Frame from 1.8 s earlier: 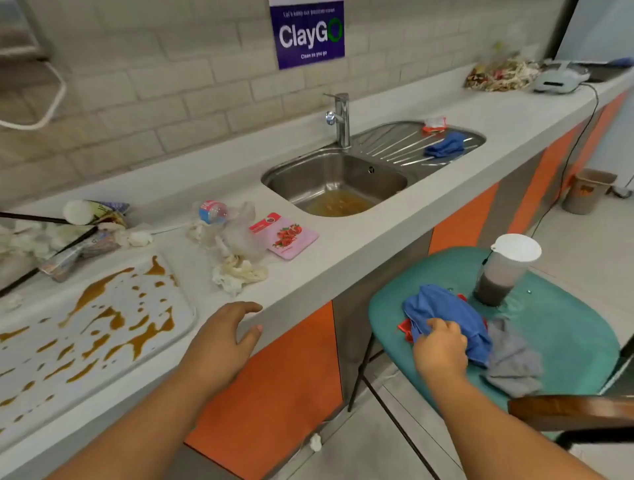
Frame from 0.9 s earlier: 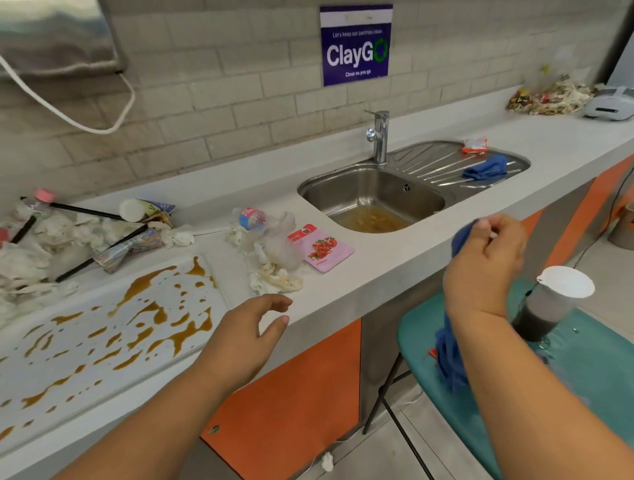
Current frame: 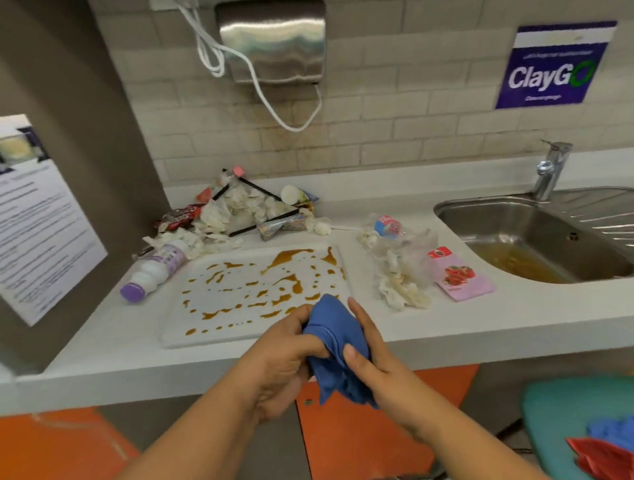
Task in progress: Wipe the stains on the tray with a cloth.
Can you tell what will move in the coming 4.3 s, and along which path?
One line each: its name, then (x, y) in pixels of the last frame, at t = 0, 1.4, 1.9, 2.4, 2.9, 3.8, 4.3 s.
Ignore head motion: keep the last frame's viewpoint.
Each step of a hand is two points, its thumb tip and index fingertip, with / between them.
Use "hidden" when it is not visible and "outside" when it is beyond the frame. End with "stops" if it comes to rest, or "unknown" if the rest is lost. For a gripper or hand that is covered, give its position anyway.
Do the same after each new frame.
blue cloth: (335, 346) (325, 300) (323, 290) (325, 311) (311, 313) (319, 309) (317, 314)
left hand: (334, 351)/(339, 316) (183, 331)/(165, 294) stops
right hand: (340, 343)/(345, 296) (329, 304)/(331, 300) (319, 295)/(323, 293) (315, 295)/(318, 295) (319, 311)/(312, 316) (322, 300)/(320, 306) (310, 300)/(310, 305)

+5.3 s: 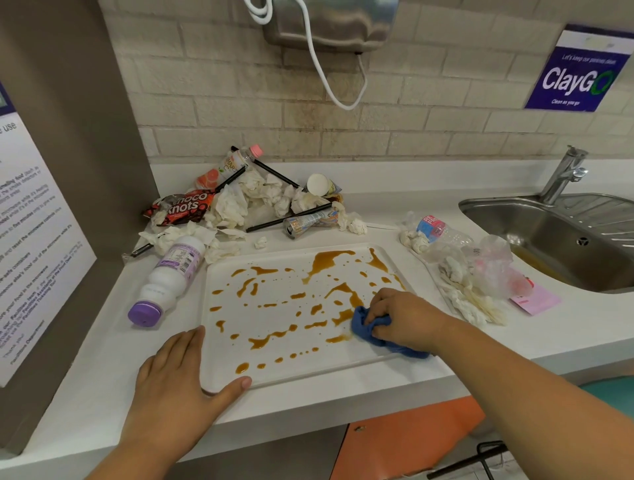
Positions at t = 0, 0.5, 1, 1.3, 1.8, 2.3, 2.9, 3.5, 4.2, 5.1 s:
blue cloth: (378, 335) (349, 334) (361, 344) (360, 346) (406, 339) (403, 336) (392, 343) (390, 349) (358, 364) (328, 373)
right hand: (371, 325)/(365, 325) (347, 333)/(336, 325) (357, 329)/(358, 336) (360, 334)/(357, 338) (404, 340)/(392, 345) (407, 334)/(398, 338) (389, 323)/(375, 308) (373, 340)/(362, 326) (333, 353)/(333, 342) (299, 357)/(297, 345)

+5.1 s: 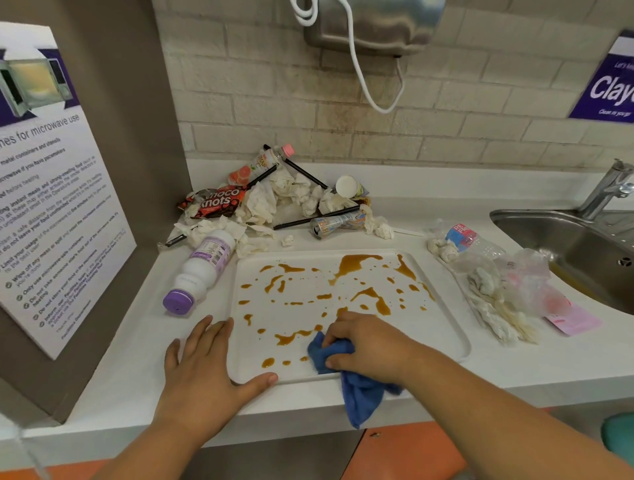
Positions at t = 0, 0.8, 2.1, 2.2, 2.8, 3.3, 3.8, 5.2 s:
blue cloth: (352, 376) (307, 386) (276, 380) (293, 383) (339, 366) (334, 366) (305, 358) (309, 361)
right hand: (325, 358)/(322, 345) (276, 362)/(272, 349) (249, 353)/(246, 340) (267, 357)/(263, 345) (313, 338)/(313, 331) (305, 343)/(300, 326) (276, 332)/(273, 315) (295, 356)/(280, 343)

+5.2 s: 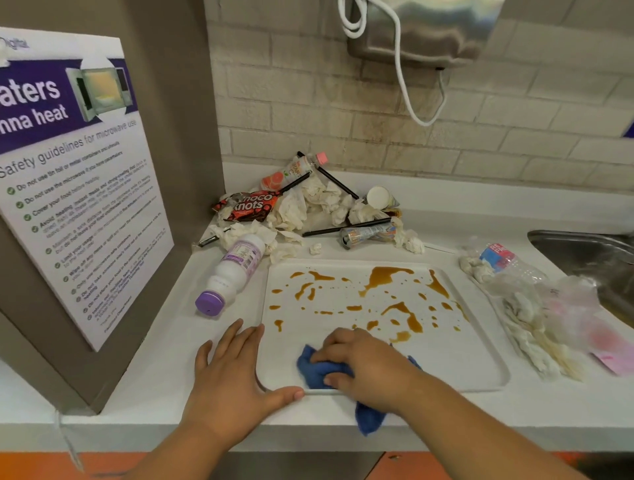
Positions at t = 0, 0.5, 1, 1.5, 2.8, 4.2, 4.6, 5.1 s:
blue cloth: (337, 376) (392, 375) (435, 376) (409, 363) (328, 362) (348, 365) (331, 363) (296, 349)
left hand: (300, 385)/(260, 316) (301, 387)/(260, 316) (300, 386)/(261, 315) (284, 370)/(262, 317) (300, 382)/(262, 316) stops
right hand: (323, 370)/(307, 354) (381, 361)/(368, 350) (416, 346)/(406, 339) (394, 327)/(387, 316) (311, 339)/(302, 325) (332, 327)/(305, 320) (323, 342)/(309, 313) (283, 326)/(277, 313)

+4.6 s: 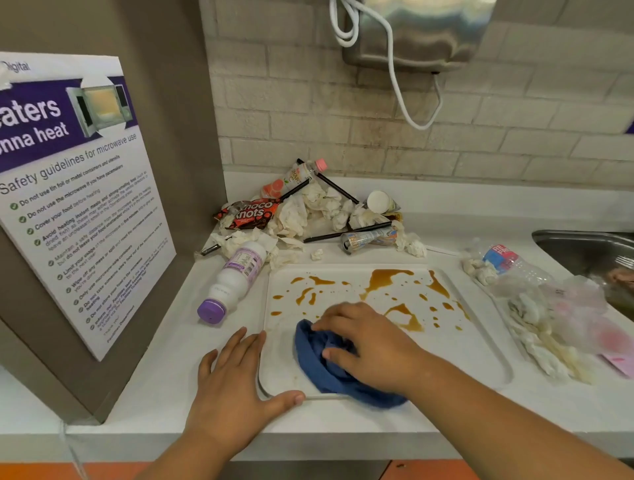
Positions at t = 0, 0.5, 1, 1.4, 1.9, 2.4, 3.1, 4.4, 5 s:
blue cloth: (332, 369) (298, 355) (312, 385) (315, 389) (333, 382) (340, 388) (356, 376) (322, 379) (338, 378)
left hand: (300, 391)/(262, 324) (300, 391)/(265, 325) (297, 389)/(268, 324) (298, 390)/(264, 327) (297, 390)/(263, 328) (300, 390)/(267, 328) (291, 376)/(268, 325) stops
right hand: (324, 348)/(309, 319) (285, 333)/(278, 319) (284, 346)/(274, 338) (304, 361)/(278, 362) (312, 351)/(287, 352) (313, 370)/(289, 373) (325, 345)/(304, 334) (293, 349)/(278, 335) (339, 373)/(315, 371)

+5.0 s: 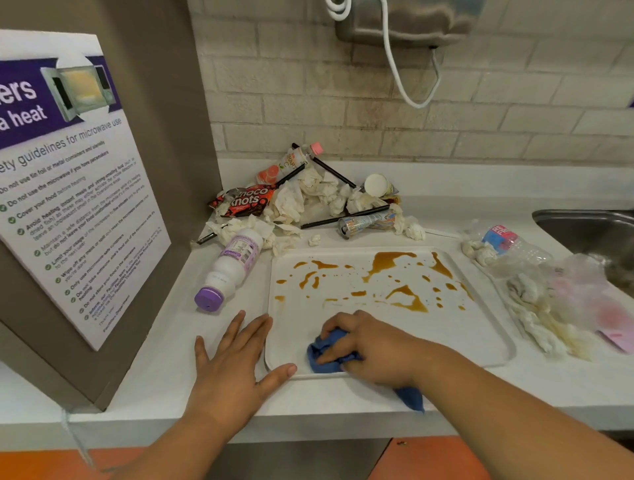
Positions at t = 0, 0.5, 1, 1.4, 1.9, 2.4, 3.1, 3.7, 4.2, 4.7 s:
blue cloth: (337, 361) (455, 346) (496, 362) (481, 329) (478, 332) (463, 330) (449, 340) (435, 318) (433, 312) (443, 320)
left hand: (291, 365)/(268, 309) (299, 354)/(273, 312) (267, 315)/(268, 296) (264, 315)/(264, 291) stops
right hand: (338, 356)/(314, 355) (444, 336)/(424, 326) (485, 313)/(478, 302) (464, 280)/(462, 272) (460, 292)/(453, 290) (448, 295)/(442, 284) (435, 304)/(425, 297) (419, 279)/(410, 279) (416, 280)/(397, 275) (428, 287)/(408, 282)

